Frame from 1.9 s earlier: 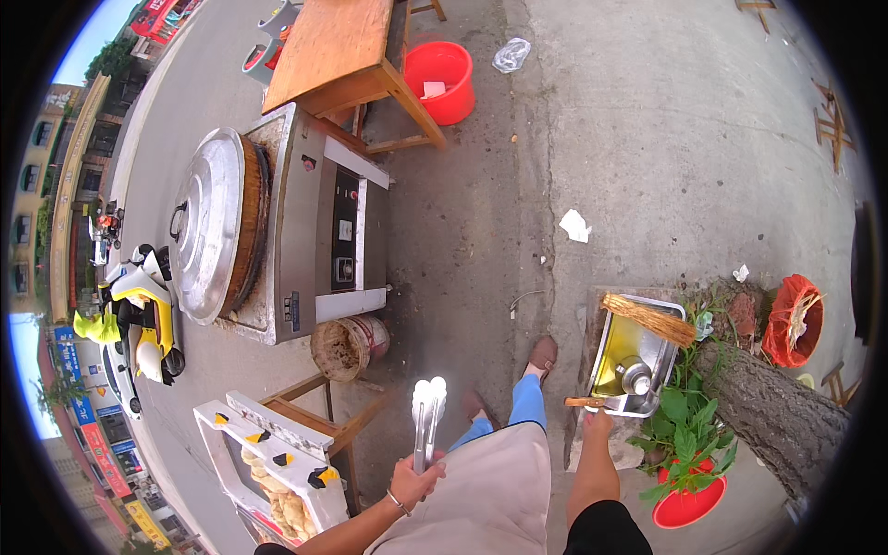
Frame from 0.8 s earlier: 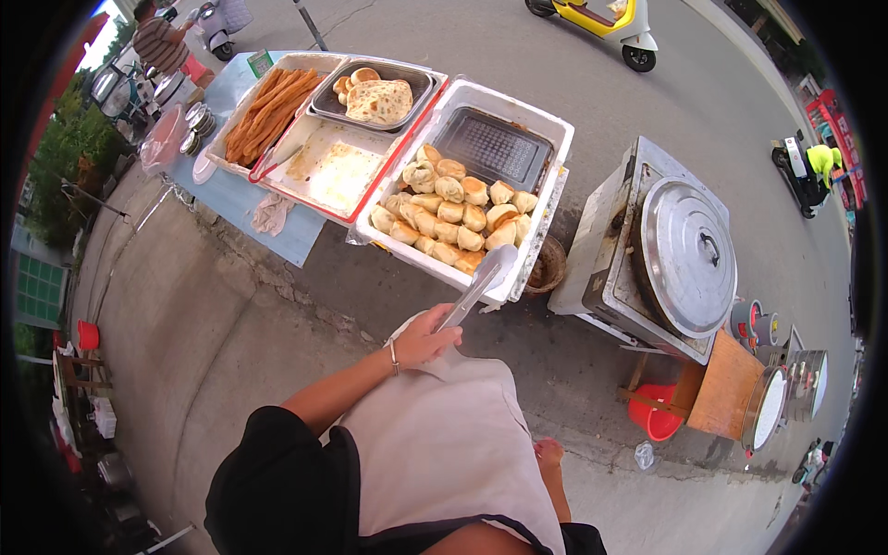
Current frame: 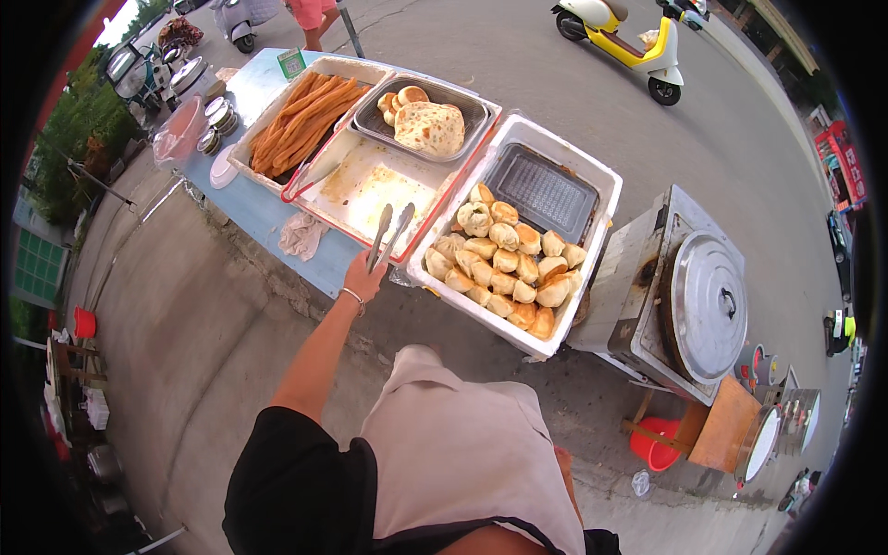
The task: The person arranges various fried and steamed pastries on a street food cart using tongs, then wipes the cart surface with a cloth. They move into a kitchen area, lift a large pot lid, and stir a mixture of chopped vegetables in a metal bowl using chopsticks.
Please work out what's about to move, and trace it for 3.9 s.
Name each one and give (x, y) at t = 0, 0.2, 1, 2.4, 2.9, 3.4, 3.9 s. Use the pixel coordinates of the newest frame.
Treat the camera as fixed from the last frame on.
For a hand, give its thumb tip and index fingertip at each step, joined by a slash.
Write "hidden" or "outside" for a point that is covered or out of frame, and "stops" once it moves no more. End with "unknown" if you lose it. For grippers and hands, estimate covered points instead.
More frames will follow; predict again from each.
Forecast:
left hand: (387, 264)/(377, 256) (383, 246)/(371, 244) (363, 338)/(347, 327) (347, 403)/(344, 390) (351, 405)/(352, 394) (350, 398)/(351, 385) (327, 393)/(329, 386)
right hand: (551, 446)/(550, 444) (544, 442)/(543, 440) (540, 424)/(537, 422) (449, 332)/(448, 329) (479, 357)/(478, 356) (512, 400)/(512, 399) (479, 381)/(478, 387)

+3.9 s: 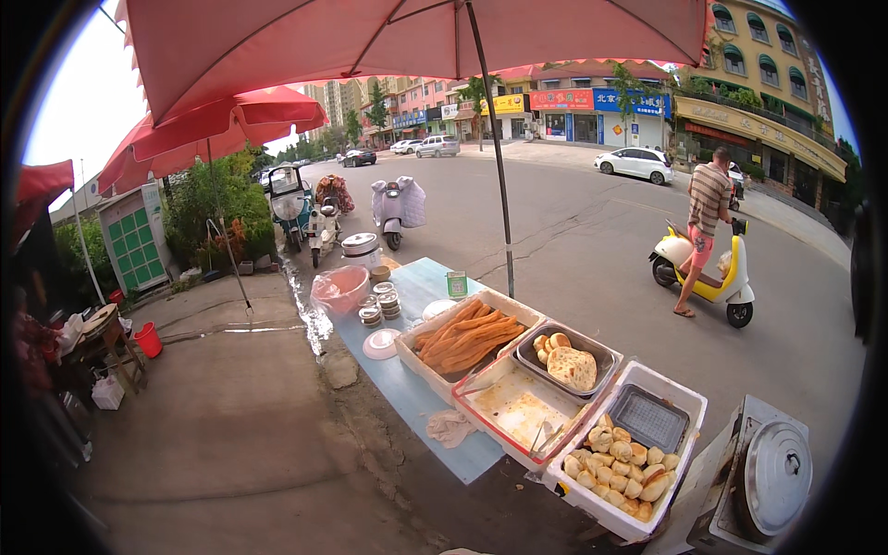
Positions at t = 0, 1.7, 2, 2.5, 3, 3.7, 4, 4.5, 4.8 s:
left hand: (430, 551)/(429, 549) outside outside outside (437, 519)/(439, 527) (493, 497)/(493, 490) (402, 489)/(406, 500) (303, 482)/(315, 496) (305, 421)/(319, 428)
right hand: outside outside outside outside (537, 518)/(543, 489) (570, 450)/(569, 448) (566, 447)/(568, 458) (417, 474)/(427, 487) (394, 407)/(398, 418)

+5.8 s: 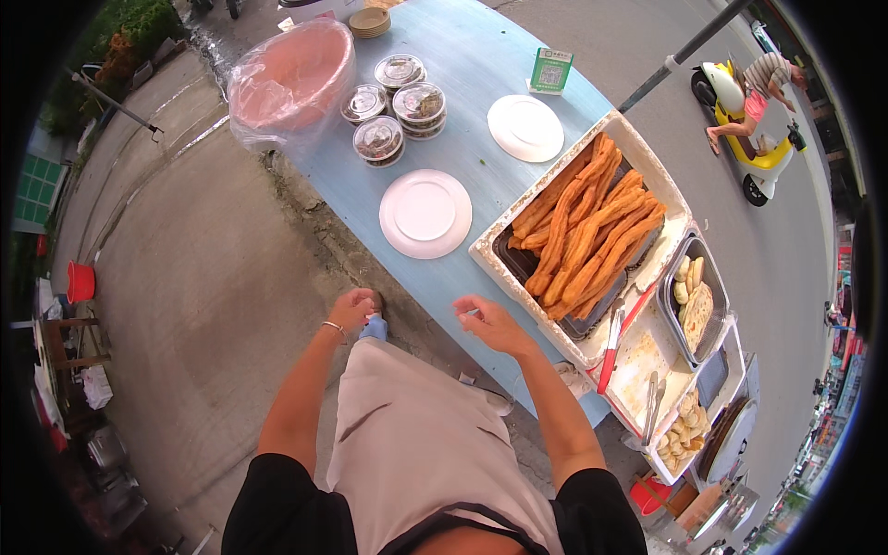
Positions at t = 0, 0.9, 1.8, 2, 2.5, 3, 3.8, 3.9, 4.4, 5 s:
large white plate: (425, 214) (424, 214) (423, 214) (422, 216) (431, 218) (432, 217) (398, 188) (402, 208) (434, 257) (340, 224)
small white plate with thin rim line: hidden hidden (462, 212) hidden hidden hidden (437, 194) (438, 200) (440, 249) (330, 224)
crumpled beige cloth: (572, 376) (572, 376) (572, 376) (572, 376) (572, 376) (572, 376) (572, 376) (572, 376) (572, 376) (519, 372)
left hand: (370, 301)/(371, 293) (374, 228)/(378, 230) (391, 208)/(383, 201) (404, 212)/(387, 195) (412, 215)/(399, 188) (418, 212)/(404, 191) (378, 147)/(412, 177) (381, 149)/(413, 183) (397, 232)/(413, 219) (300, 224)/(308, 219)
right hand: (464, 317)/(458, 306) (458, 196)/(456, 209) (449, 234)/(441, 236) (453, 241)/(451, 246) (466, 238)/(459, 249) (470, 235)/(463, 248) (412, 240)/(417, 221) (417, 250)/(413, 236) (452, 313)/(453, 303) (512, 380)/(530, 374)

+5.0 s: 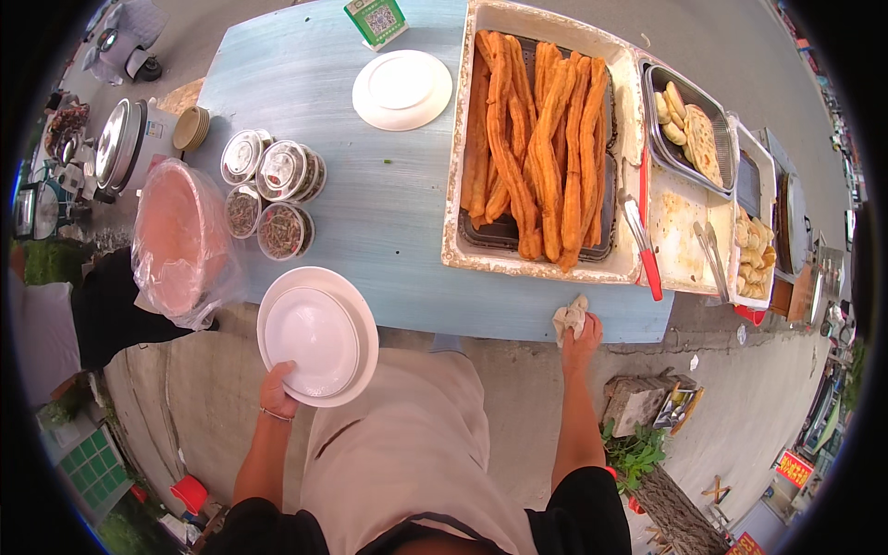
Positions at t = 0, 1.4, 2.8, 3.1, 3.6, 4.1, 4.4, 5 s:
large white plate: (318, 336) (260, 359) (274, 337) (286, 315) (324, 302) (316, 304) (319, 305) (324, 303)
small white plate with thin rim line: (311, 341) (247, 361) (265, 339) (278, 318) (319, 307) (311, 308) (314, 310) (318, 306)
crumpled beige cloth: (570, 318) (392, 175) (423, 340) (372, 286) (499, 331) (456, 304) (465, 297) (464, 301)
left hand: (290, 365)/(293, 348) (228, 376)/(234, 357) (239, 355)/(246, 337) (250, 333)/(260, 311) (281, 314)/(286, 293) (277, 317)/(279, 292) (280, 319)/(283, 295) (282, 312)/(287, 288)
right hand: (570, 327)/(582, 312) (417, 185)/(401, 173) (415, 353)/(411, 345) (364, 309)/(357, 308) (508, 331)/(514, 316) (471, 303)/(478, 286) (485, 303)/(498, 287) (441, 361)/(444, 349)

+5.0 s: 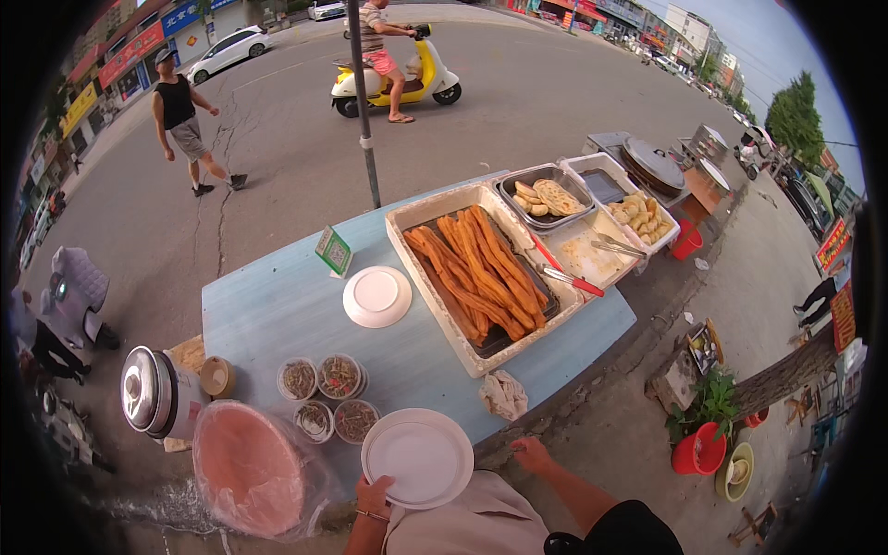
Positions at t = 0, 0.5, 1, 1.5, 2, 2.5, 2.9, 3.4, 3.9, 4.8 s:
large white plate: (416, 458) (436, 454) (447, 438) (439, 441) (415, 388) (424, 390) (426, 380) (417, 373) (417, 373) hidden
small white plate with thin rim line: (413, 462) (431, 455) (443, 439) (436, 445) (412, 390) (424, 394) (427, 383) (423, 373) (423, 373) hidden
large white plate: (377, 296) (377, 296) (377, 296) (377, 296) (377, 296) (377, 296) (376, 305) (376, 307) (374, 301) (416, 370)
left hand: (391, 478)/(382, 464) (442, 447)/(441, 427) (435, 445)/(433, 424) (415, 456)/(405, 441) (392, 395)/(388, 377) (408, 407)/(396, 398) (413, 404)/(397, 401) (388, 323)/(382, 333) (374, 332)/(377, 335) (407, 413)/(387, 407)
right hand: (518, 452)/(513, 444) (566, 532)/(563, 540) (561, 504)/(558, 501) (559, 467)/(553, 460) (467, 416)/(461, 400) (421, 343)/(417, 333) (384, 283)/(386, 274) (370, 269)/(382, 268) (370, 284)/(372, 281) (427, 387)/(422, 383)

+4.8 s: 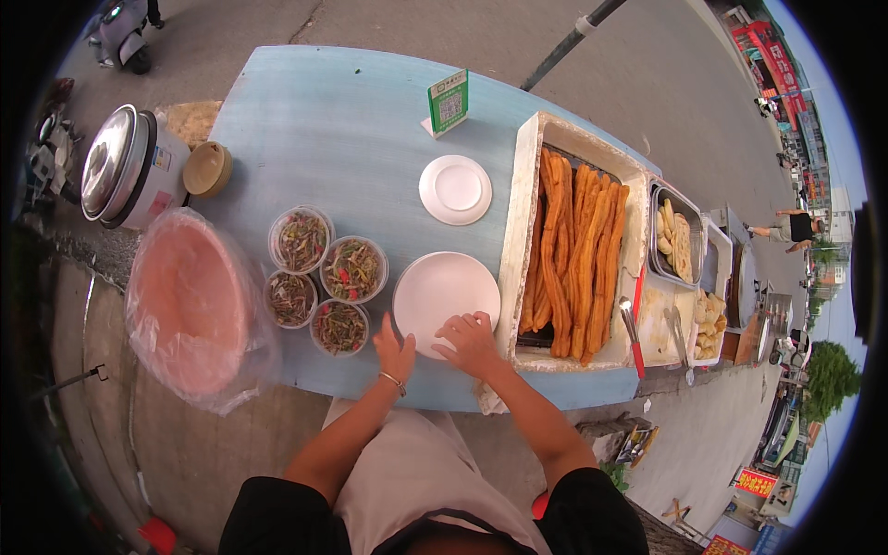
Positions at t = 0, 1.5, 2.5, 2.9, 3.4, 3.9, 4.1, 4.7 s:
small white patterned plate: (455, 189) (451, 318) (445, 310) stops
crumpled beige cloth: (491, 398) (491, 398) (518, 389) (482, 219) (388, 163) (463, 161) (463, 161) (480, 165)
green QR code stand: (447, 104) (447, 104) (447, 104) (447, 104) (447, 104) (452, 108) (442, 104) (401, 114)
left hand: (402, 336)/(387, 314) (384, 374)/(382, 356) (393, 410)/(392, 400) (336, 405)/(337, 397) (300, 403)/(303, 397) (292, 403)/(297, 399) (292, 403)/(296, 398) (287, 409)/(289, 403)
right hand: (446, 338)/(445, 332) (460, 355)/(452, 346) (514, 405)/(525, 388) (483, 224)/(490, 202) (413, 181)/(408, 158) (458, 98)/(494, 103) (444, 96)/(456, 96) (466, 168)/(487, 144)

